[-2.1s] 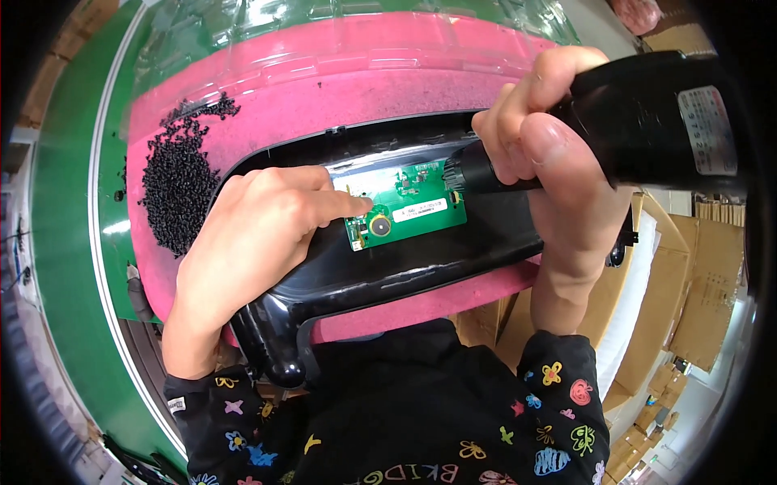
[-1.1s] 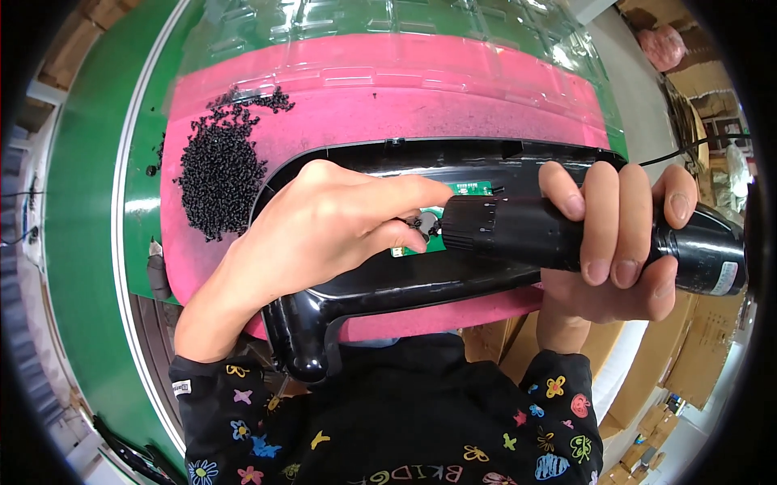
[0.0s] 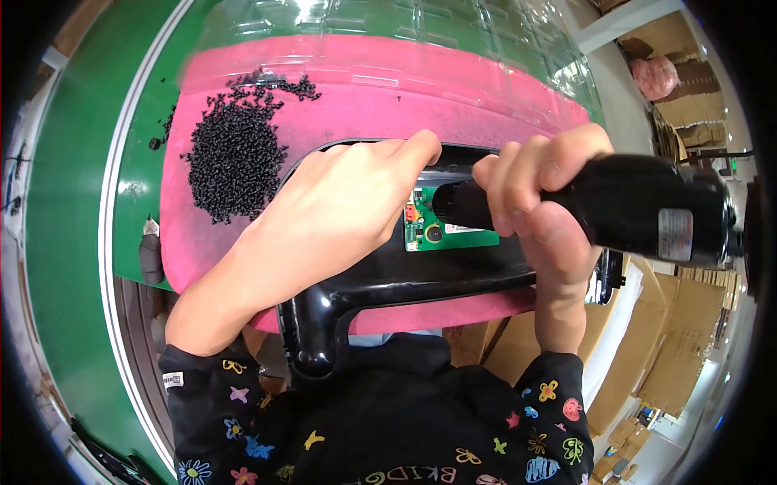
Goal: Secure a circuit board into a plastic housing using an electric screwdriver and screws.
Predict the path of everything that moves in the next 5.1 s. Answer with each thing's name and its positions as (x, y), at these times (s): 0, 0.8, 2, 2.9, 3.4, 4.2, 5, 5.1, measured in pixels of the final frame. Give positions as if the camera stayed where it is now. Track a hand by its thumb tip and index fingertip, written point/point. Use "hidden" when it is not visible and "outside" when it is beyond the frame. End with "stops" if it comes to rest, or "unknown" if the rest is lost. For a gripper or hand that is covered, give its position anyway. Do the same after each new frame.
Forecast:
black electric screwdriver: (589, 206) (584, 191) (603, 229) (571, 252) (577, 263) (602, 266) (630, 244) (630, 246)
black plastic housing: (431, 264) (433, 262) (435, 265) (411, 269) (427, 266) (447, 266) (453, 261) (455, 264)
green circuit board: (447, 223) (451, 224) (446, 213) (432, 218) (453, 215) (465, 210) (457, 218) (460, 220)
left hand: (406, 177)/(419, 155) (408, 203)/(426, 169) (418, 156)/(418, 155) (426, 196)/(427, 181) (419, 220)/(410, 198) (437, 238)/(438, 212) (389, 256)/(456, 184) (389, 255)/(458, 179)
right hand: (522, 217)/(554, 154) (556, 190)/(553, 138) (602, 255)/(601, 179) (498, 356)/(508, 271) (569, 323)/(590, 244) (669, 333)/(691, 264) (618, 262)/(629, 201) (619, 264)/(630, 204)

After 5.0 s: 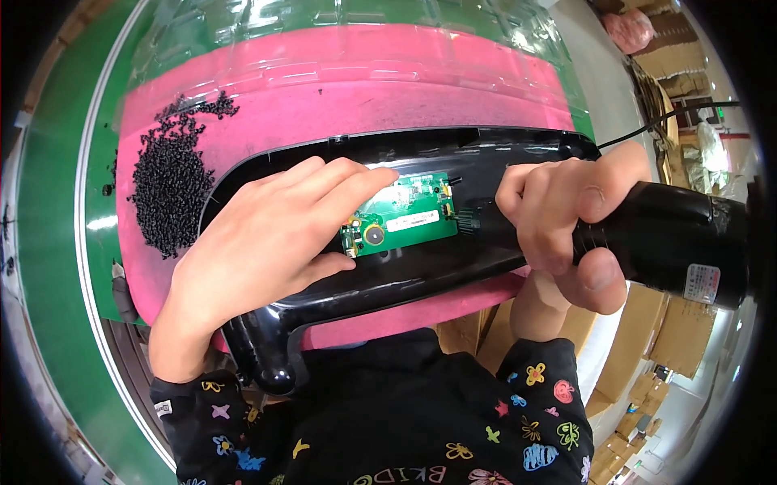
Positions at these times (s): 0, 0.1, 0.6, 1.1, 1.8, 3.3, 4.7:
black electric screwdriver: (613, 233) (614, 236) (607, 224) (609, 217) (553, 117) (533, 110) (533, 110)
black plastic housing: (401, 264) (403, 268) (400, 266) (402, 267) (399, 276) (43, 342) (46, 368)
green circuit board: (401, 215) (404, 217) (400, 216) (402, 218) (405, 240) (48, 349) hidden
clear plastic tray: (340, 44) (340, 44) (340, 44) (340, 44) (340, 44) outside outside
small dark gray wrapped object: (123, 295) (123, 295) (123, 295) (123, 295) (123, 295) (123, 295) (146, 345)
left hand: (335, 265)/(391, 177) (335, 264)/(392, 171) (336, 261)/(393, 164) (340, 221)/(363, 165) (321, 184)/(313, 165) (55, 347)/(54, 346) (133, 330)/(138, 302)
right hand: (591, 271)/(606, 177) (593, 273)/(608, 181) (608, 261)/(607, 180) (594, 299)/(581, 201) (613, 124)/(597, 111) (423, 76)/(420, 41) unknown

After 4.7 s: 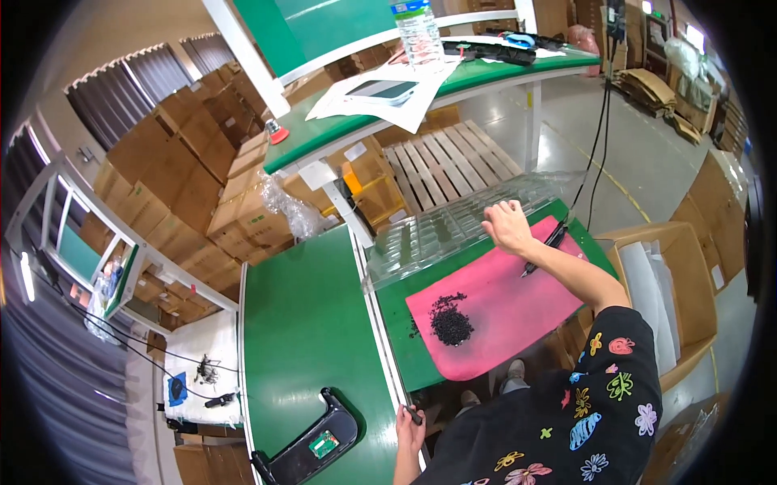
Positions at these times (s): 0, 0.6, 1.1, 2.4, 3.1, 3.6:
clear plastic tray: (461, 230) (486, 176) hidden hidden (722, 343) (717, 358)
small dark gray wrapped object: (415, 416) (474, 379) (593, 333) hidden hidden hidden
left hand: (406, 411)/(401, 402) (474, 370)/(475, 364) (590, 338)/(588, 335) (645, 313)/(644, 320) (424, 336)/(424, 336) (399, 345)/(395, 344)
right hand: (485, 225)/(489, 214) (531, 156)/(546, 138) unknown

